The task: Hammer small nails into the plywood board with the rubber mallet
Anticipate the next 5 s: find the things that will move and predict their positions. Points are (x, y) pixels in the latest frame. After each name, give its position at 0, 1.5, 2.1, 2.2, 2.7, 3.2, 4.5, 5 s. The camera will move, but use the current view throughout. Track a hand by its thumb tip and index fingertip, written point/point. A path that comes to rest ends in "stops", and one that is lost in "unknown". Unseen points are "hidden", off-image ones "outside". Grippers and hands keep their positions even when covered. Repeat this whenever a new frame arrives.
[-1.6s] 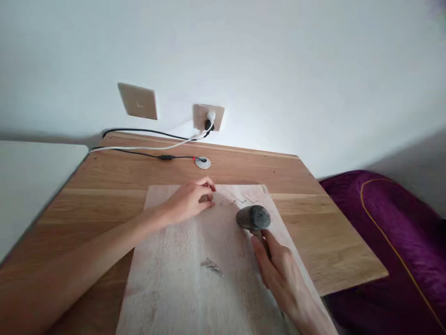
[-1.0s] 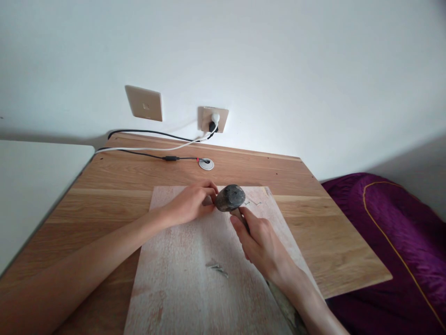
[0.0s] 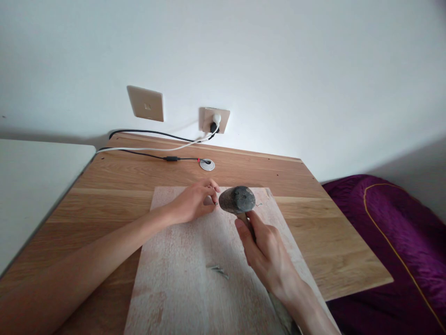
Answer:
gray rubber mallet: (238, 203) (231, 204) (229, 205) (231, 207) (244, 224) stops
small metal nail: hidden hidden hidden hidden hidden hidden (220, 270) (203, 195)
left hand: (215, 205)/(216, 206) (217, 205)/(213, 208) (216, 206)/(214, 208) (217, 206)/(214, 209) (218, 212)/(219, 197) (208, 270)/(208, 268) (214, 267)/(215, 273) (201, 197)/(201, 199)
right hand: (236, 219)/(235, 229) (234, 220)/(232, 229) (232, 224)/(229, 230) (232, 223)/(228, 229) (245, 241)/(240, 245) stops

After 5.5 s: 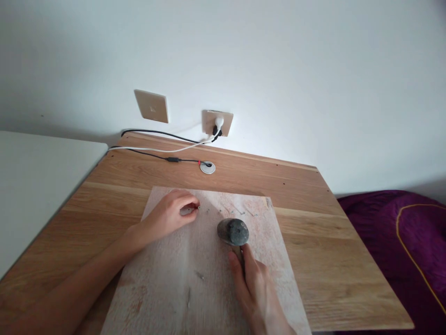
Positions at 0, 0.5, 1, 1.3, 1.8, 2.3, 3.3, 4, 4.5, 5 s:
gray rubber mallet: (233, 234) (234, 233) (233, 232) (233, 233) (232, 233) (232, 234) (232, 233) (209, 209) (210, 211) (213, 207)
left hand: (193, 208)/(196, 210) (195, 208)/(196, 212) (193, 209)/(196, 212) (194, 210)/(197, 212) (194, 210)/(198, 212) (195, 210)/(197, 213) (196, 210)/(196, 212) (200, 214)/(198, 207) (195, 211)/(199, 213) (197, 211)/(197, 212)
right hand: (231, 250)/(228, 256) (233, 251)/(229, 257) (231, 251)/(230, 259) (229, 253)/(231, 261) (229, 254)/(231, 260) (226, 256)/(229, 258) (225, 257)/(228, 253) (210, 226)/(211, 235) (211, 226)/(213, 235) (214, 227)/(215, 233)

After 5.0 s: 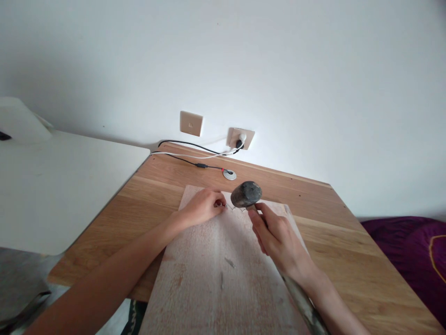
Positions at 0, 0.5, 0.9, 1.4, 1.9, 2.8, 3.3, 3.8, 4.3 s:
gray rubber mallet: (247, 197) (240, 205) (244, 199) (235, 204) (237, 203) (249, 223) stops
small metal nail: (229, 262) (229, 262) (229, 262) (229, 262) (229, 262) (229, 262) (229, 262) (231, 263) (233, 230)
left hand: (224, 209)/(224, 209) (224, 210)/(224, 207) (223, 207)/(226, 210) (228, 217)/(227, 201) (228, 218)/(228, 199) (229, 208)/(227, 202) (230, 264)/(231, 264) (228, 262)/(229, 267) (233, 229)/(237, 232)
right hand: (249, 211)/(247, 221) (242, 215)/(242, 226) (246, 212)/(246, 225) (240, 217)/(241, 228) (239, 215)/(239, 224) (255, 235)/(252, 239) stops

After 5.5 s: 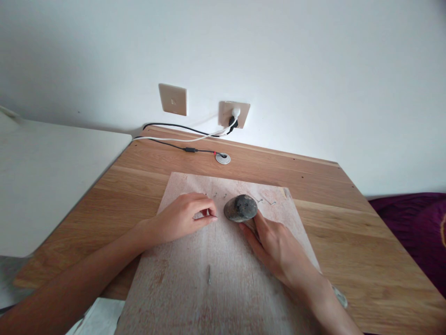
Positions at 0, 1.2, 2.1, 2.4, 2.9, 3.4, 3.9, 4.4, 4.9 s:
small metal nail: (213, 217) (214, 217) (211, 210) (212, 213) (211, 212) (210, 204) (207, 199) (207, 201) (207, 203)
left hand: (216, 217)/(213, 220) (215, 219)/(216, 221) (213, 211)/(212, 214) (213, 216)/(211, 219) (210, 214)/(208, 217) (207, 204)/(209, 208) stops

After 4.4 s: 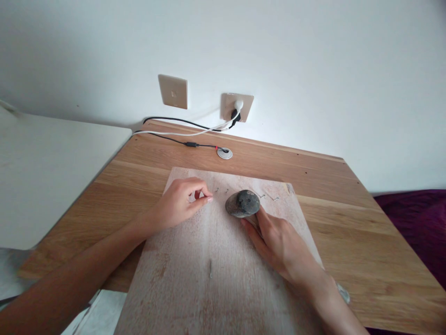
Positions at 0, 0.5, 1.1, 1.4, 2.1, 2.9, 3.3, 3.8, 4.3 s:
small metal nail: (208, 196) (208, 198) (205, 191) (205, 189) stops
left hand: (209, 198)/(208, 202) (207, 198)/(208, 202) (205, 192)/(206, 196) (205, 189)/(204, 193) (203, 186)/(204, 191) (203, 190)/(205, 192) (205, 189)/(207, 191) (204, 188)/(208, 191) (205, 190)/(210, 182)
right hand: (245, 221)/(248, 225) (245, 221)/(247, 225) (245, 220)/(248, 224) (245, 221)/(246, 219) (246, 223)/(245, 222) (246, 219)/(244, 216) stops

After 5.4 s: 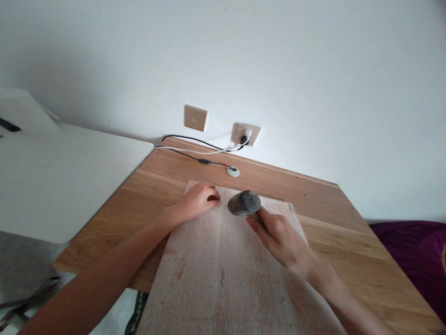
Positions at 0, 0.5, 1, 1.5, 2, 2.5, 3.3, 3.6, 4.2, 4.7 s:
gray rubber mallet: (245, 206) (229, 195) (251, 219) stops
small metal nail: (222, 276) (222, 276) (222, 276) (213, 223) (206, 188) (209, 197) stops
left hand: (219, 202)/(220, 203) (218, 206)/(219, 196) (219, 226)/(216, 231) (228, 285)/(223, 290) (204, 191)/(211, 188) (209, 198)/(212, 198) (212, 200)/(212, 200) (212, 199)/(213, 200) stops
right hand: (249, 218)/(253, 227) (236, 206)/(236, 211) (254, 232)/(257, 241) (251, 230)/(254, 236) stops

